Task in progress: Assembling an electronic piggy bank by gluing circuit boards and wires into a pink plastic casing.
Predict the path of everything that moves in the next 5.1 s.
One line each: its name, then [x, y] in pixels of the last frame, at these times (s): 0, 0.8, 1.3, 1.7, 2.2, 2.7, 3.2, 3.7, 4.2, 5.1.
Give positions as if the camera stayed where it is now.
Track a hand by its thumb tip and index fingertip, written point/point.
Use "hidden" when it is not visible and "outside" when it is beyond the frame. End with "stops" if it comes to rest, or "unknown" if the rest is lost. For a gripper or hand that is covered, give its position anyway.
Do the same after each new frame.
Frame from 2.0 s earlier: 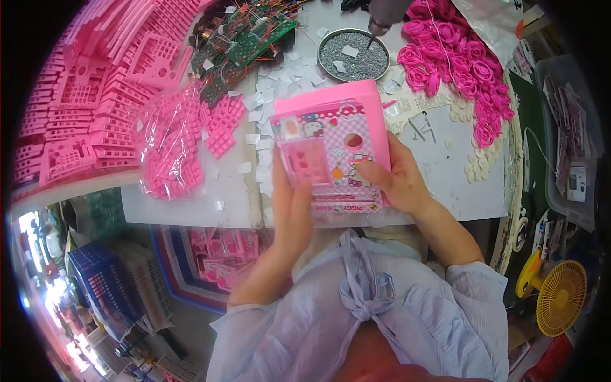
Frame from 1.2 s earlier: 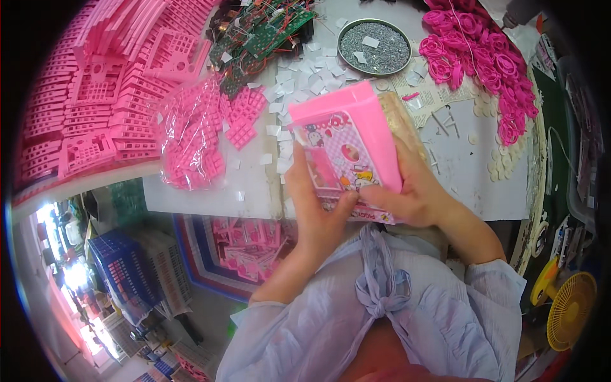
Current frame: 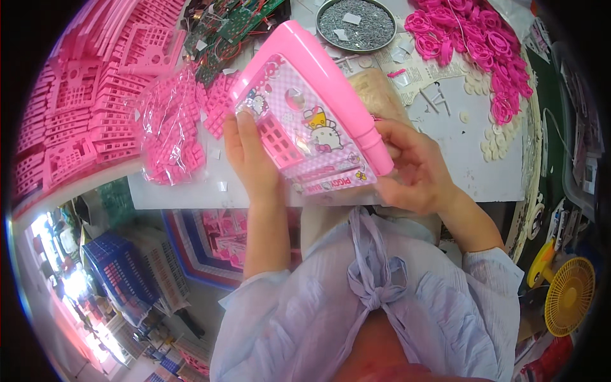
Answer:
pink piggy bank front casing: [307, 115] [323, 97] [306, 108] [327, 107] [338, 80] [364, 135] [356, 132] stops
small white plastic disc: hidden hidden hidden hidden hidden hidden hidden hidden [387, 147] [375, 142]
left hand: [243, 111]/[251, 102] [251, 112]/[258, 92] [238, 126]/[264, 113] [218, 97]/[251, 79] [262, 119]/[283, 128] [328, 140]/[327, 123] [354, 190]/[363, 166] [356, 188]/[367, 165] [373, 169]/[372, 157] [362, 154]/[362, 129]
right hand: [373, 185]/[354, 131] [384, 170]/[373, 122] [364, 175]/[358, 143] [382, 170]/[373, 137] [390, 134]/[375, 101] [400, 111]/[370, 96] [397, 127]/[381, 97] [464, 115]/[467, 108] [393, 150]/[391, 141] [386, 136]/[388, 128]

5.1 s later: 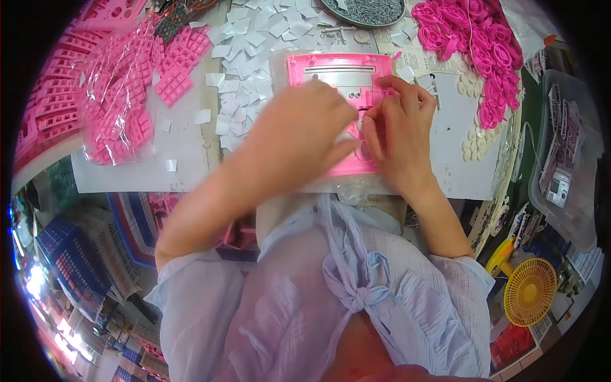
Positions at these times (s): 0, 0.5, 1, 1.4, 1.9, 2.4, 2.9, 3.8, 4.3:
grey electric screwdriver: hidden hidden hidden [538, 168] [521, 150] [487, 161] [557, 85] [551, 80] hidden
pink keypad button sheet: hidden hidden hidden hidden hidden hidden hidden [178, 81] [206, 114]
left hand: [346, 137]/[350, 109] [364, 12]/[355, 9] [369, 7]/[358, 4] [367, 132]/[370, 126] [363, 136]/[361, 122] [350, 149]/[350, 142] outside [180, 42]/[173, 38] [201, 125]/[192, 125]

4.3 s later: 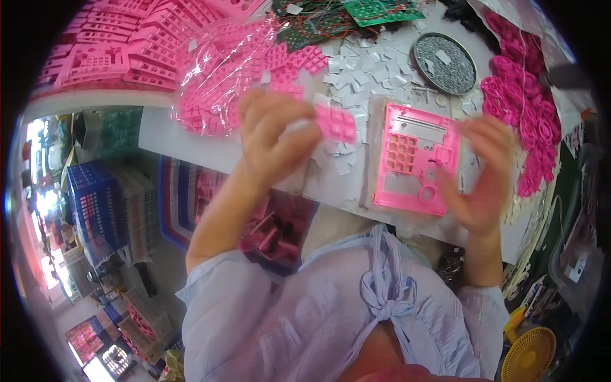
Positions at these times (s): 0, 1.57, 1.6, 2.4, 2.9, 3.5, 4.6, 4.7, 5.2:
pink keypad button sheet: [332, 123] hidden hidden [410, 159] stops
brown-backed circuit board with wires: [382, 11] [396, 11] [393, 9] [400, 42] [405, 83] [414, 119] [372, 117] [370, 122] [385, 231]
left hand: [315, 130]/[317, 126] [365, 9]/[341, 12] [367, 8]/[343, 11] outside [376, 119]/[378, 103] [369, 162]/[373, 136] [365, 133]/[394, 121] [375, 140]/[400, 128] [377, 235]/[395, 225]
right hand: [450, 163]/[474, 134] [392, 211]/[399, 148] [392, 212]/[398, 148] [428, 206]/[433, 161] [445, 99]/[433, 85] [459, 133]/[447, 106] [419, 141]/[408, 135] [421, 140]/[407, 129] [516, 232]/[508, 206]

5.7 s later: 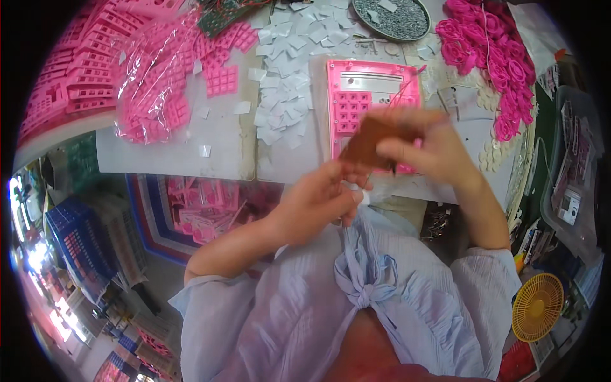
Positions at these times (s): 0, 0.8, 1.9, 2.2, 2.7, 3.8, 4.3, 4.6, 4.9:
grey electric screwdriver: [540, 39] [540, 39] [540, 39] [540, 39] [540, 39] [546, 171] [542, 168] [512, 99] [503, 84]
brown-backed circuit board with wires: [378, 143] [367, 110] [357, 108] [353, 112] [358, 109] stops
left hand: [355, 196]/[363, 169] [319, 141]/[314, 134] [344, 156]/[350, 129] [387, 10]/[383, 6] [392, 2]/[375, 1] [369, 143]/[376, 136] [373, 148]/[376, 137] [353, 123]/[340, 130] [350, 123]/[347, 119]
right hand: [377, 157]/[360, 117] [369, 106]/[360, 86] [368, 157]/[362, 118] [360, 159]/[360, 122] [584, 124]/[577, 95] [522, 197]/[540, 148] [520, 188]/[532, 138] [441, 85]/[446, 62] [417, 71]/[422, 51]

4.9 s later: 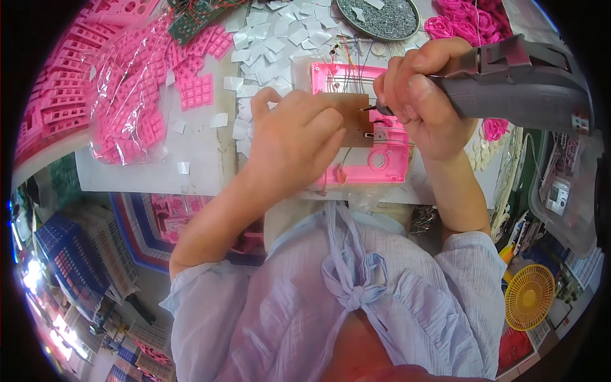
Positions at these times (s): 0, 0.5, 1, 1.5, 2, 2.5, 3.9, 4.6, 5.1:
grey electric screwdriver: [501, 94] [494, 106] [523, 142] [499, 141] [483, 174] [510, 147] [506, 25] stops
left hand: [335, 133]/[332, 130] [336, 138]/[336, 134] [357, 131]/[364, 123] [367, 5]/[364, 8] [355, 37]/[347, 37] [332, 146]/[332, 137] [328, 159]/[327, 145] [334, 158]/[319, 136] [329, 156]/[319, 138]
right hand: [413, 85]/[421, 62] [368, 96]/[388, 83] [503, 169]/[473, 100] [402, 149]/[408, 104] [348, 180]/[364, 145] [437, 189]/[403, 118] [348, 144]/[332, 114] [353, 162]/[336, 142] [348, 159]/[338, 143]

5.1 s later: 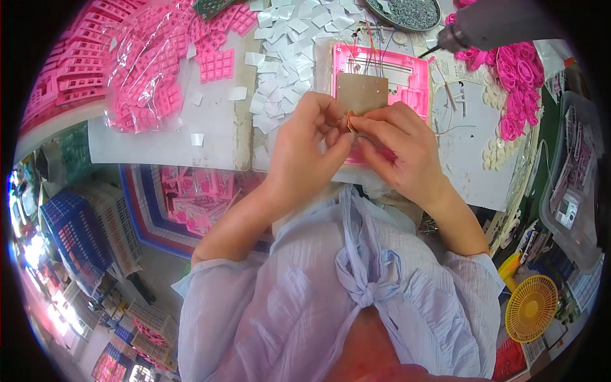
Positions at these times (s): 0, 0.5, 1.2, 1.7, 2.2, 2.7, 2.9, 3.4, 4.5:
left hand: [346, 137]/[337, 117] [340, 124]/[348, 109] [351, 137]/[356, 129] [308, 131]/[305, 123] [340, 100]/[339, 94] [339, 105]/[320, 42] [351, 112]/[338, 31] [375, 147]/[399, 98] [368, 177]/[397, 166]
right hand: [365, 141]/[356, 122] [362, 145]/[360, 134] [366, 150]/[361, 139] [365, 163]/[357, 135] [370, 159]/[370, 148] [362, 135]/[364, 136] [364, 136]/[367, 131] [416, 154]/[414, 143] [429, 163]/[419, 146]

